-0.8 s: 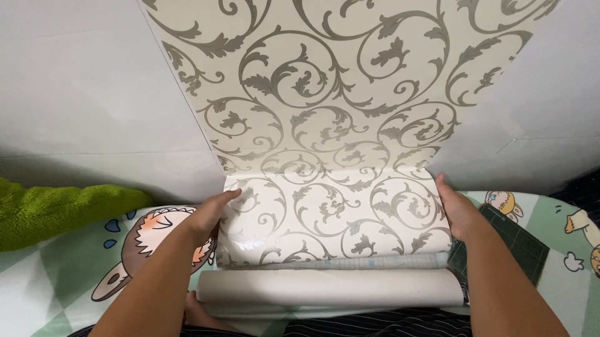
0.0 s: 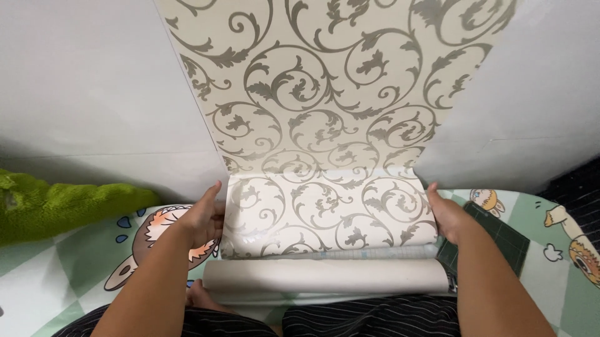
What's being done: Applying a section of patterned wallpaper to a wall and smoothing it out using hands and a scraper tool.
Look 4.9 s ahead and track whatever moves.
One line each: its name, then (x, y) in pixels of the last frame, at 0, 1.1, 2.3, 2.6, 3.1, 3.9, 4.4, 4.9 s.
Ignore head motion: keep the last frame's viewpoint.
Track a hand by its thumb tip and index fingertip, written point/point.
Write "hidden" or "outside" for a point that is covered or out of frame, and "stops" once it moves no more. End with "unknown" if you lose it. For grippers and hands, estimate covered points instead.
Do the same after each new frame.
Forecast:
floral patterned wallpaper sheet: (328, 210) (329, 218) (328, 214) (328, 212) (326, 217) (320, 219) stops
dark green gridded scraper board: (502, 240) (502, 240) (502, 240) (502, 240) (502, 240) (482, 259) (502, 247) (379, 189)
left hand: (217, 181)/(240, 209) (236, 214)/(216, 234) (230, 191)/(239, 195) (231, 198)/(238, 209) (238, 227)/(239, 242) (197, 217)/(181, 212) (212, 222)/(196, 207) (320, 197)/(311, 186)
right hand: (435, 180)/(418, 206) (427, 199)/(440, 226) (423, 180)/(417, 200) (436, 188)/(417, 216) (425, 213)/(456, 230) (477, 257)/(503, 261) (520, 245)/(542, 250) (396, 208)/(384, 200)

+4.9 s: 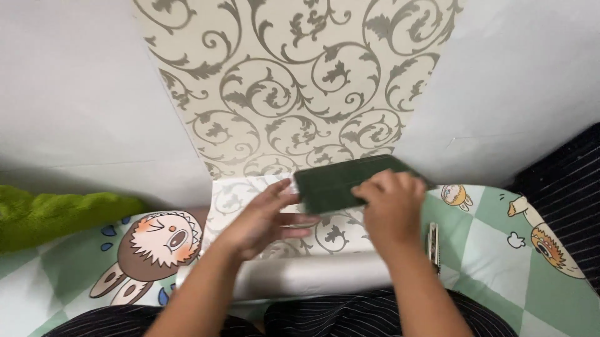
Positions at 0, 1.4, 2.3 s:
dark green gridded scraper board: (354, 183) (359, 165) (358, 163)
left hand: (293, 192)/(287, 182) (333, 178)/(319, 163) (330, 167)/(327, 160)
right hand: (370, 201)/(358, 193) (400, 165)/(395, 162) (402, 163)/(395, 164)

